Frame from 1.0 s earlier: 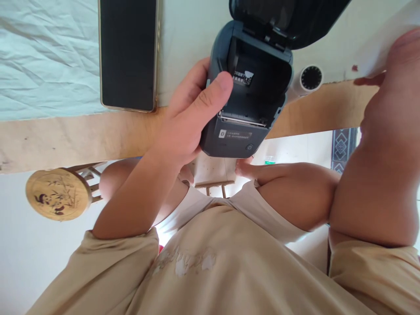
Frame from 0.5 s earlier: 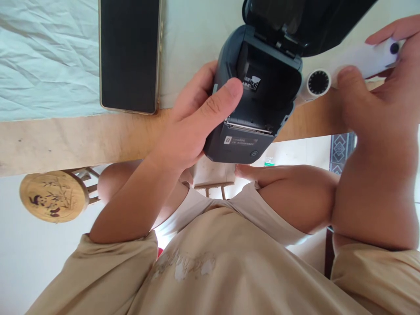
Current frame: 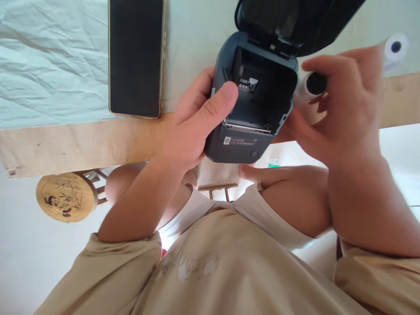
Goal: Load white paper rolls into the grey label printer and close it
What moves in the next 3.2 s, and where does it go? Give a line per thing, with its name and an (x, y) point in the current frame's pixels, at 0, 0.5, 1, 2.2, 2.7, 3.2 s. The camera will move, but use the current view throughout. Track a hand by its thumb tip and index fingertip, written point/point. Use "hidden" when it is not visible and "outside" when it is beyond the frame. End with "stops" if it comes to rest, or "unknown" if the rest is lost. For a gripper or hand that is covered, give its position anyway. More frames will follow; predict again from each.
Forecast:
white paper roll with wide black core: (310, 87) (366, 66) (287, 86) (256, 105) (254, 139) (248, 148)
left hand: (232, 72)/(247, 77) (234, 74)/(245, 79) (231, 74)/(243, 83) (243, 134)/(236, 60) (250, 136)/(242, 60) (241, 112)/(244, 85)
right hand: (293, 119)/(305, 68) (358, 79)/(362, 24) (283, 66)/(288, 94) unknown

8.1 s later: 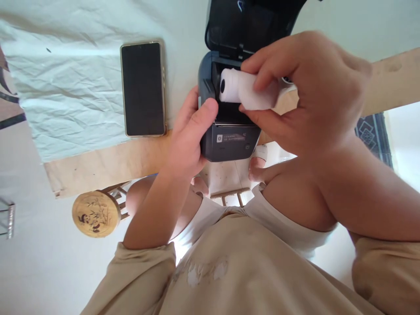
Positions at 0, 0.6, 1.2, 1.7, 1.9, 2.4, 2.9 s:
grey label printer: (233, 107) (232, 110) (234, 108) (239, 103) (242, 101) (242, 105) (241, 108)
white paper roll with narrow core: (245, 88) (239, 111) (239, 110) (242, 115) (244, 125) (240, 147) (238, 150)
left hand: (212, 93)/(222, 88) (238, 124)/(222, 88) (235, 128)/(221, 84) (235, 144)/(219, 74) (238, 147)/(221, 66) (231, 122)/(225, 83) (227, 114)/(229, 85)
right hand: (257, 104)/(253, 90) (247, 155)/(247, 144) unknown

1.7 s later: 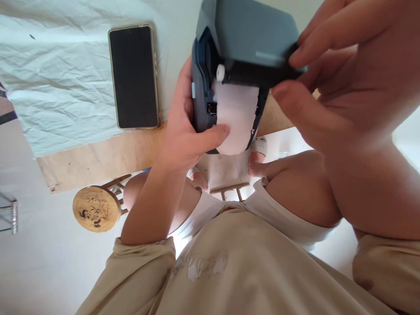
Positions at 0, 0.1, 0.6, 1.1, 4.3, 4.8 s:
white paper roll with wide black core: hidden hidden hidden hidden (276, 64) (322, 56)
white paper roll with narrow core: (237, 102) (240, 115) (235, 138) (233, 141) (356, 30) (356, 30)
left hand: (230, 135)/(212, 57) (233, 138)/(213, 48) (224, 108)/(217, 66) (219, 100)/(222, 68) unknown
right hand: (285, 87)/(277, 74) (280, 103)/(277, 85) (259, 120)/(249, 90) (257, 120)/(248, 62) (274, 92)/(260, 44) (319, 50)/(297, 21)

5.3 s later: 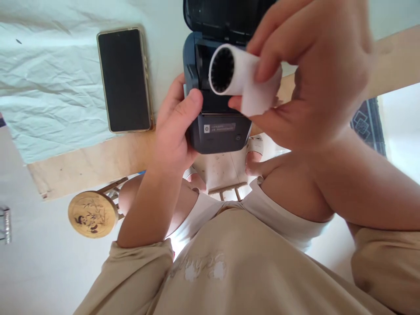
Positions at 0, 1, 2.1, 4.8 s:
white paper roll with wide black core: (279, 71) (228, 98) (226, 134) (321, 57)
left hand: (198, 85)/(207, 75) (221, 122)/(208, 82) (209, 104)/(207, 78) (201, 90)/(215, 76)

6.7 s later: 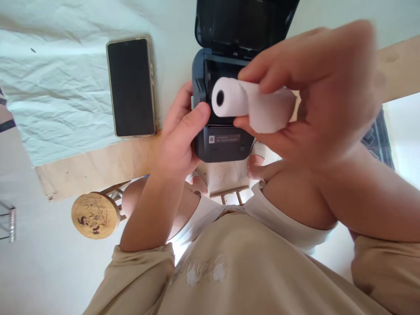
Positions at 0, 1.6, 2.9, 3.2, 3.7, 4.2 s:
white paper roll with narrow core: (251, 101) (237, 113) (227, 150) (230, 145) (224, 146) (229, 109)
left hand: (205, 100)/(216, 84) (229, 147)/(210, 60) (222, 130)/(217, 88) (180, 85)/(218, 76) (185, 89)/(210, 95) (201, 95)/(223, 92)
right hand: (253, 108)/(245, 96) (271, 113)/(268, 90) (245, 133)/(256, 48) (246, 128)/(265, 40) unknown

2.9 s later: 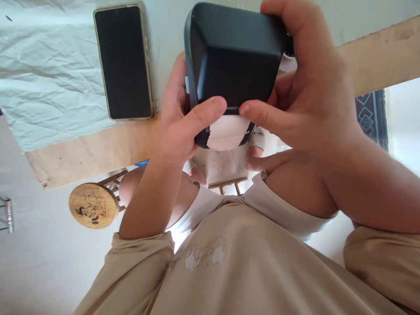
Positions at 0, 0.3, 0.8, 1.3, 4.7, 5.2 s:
grey label printer: (232, 77) (231, 74) (229, 76) (231, 79) (222, 77) (224, 78)
white paper roll with wide black core: (288, 54) (288, 54) (288, 54) (288, 54) (241, 62) (228, 82)
white paper roll with narrow core: (228, 131) (231, 126) (225, 126) (232, 81) (349, 7) (349, 7)
left hand: (224, 103)/(219, 54) (177, 49)/(220, 39) (182, 57)/(211, 62) (201, 60)/(226, 58) (203, 59)/(217, 60) (216, 90)/(215, 66)
right hand: (248, 110)/(263, 10) (250, 103)/outside unknown

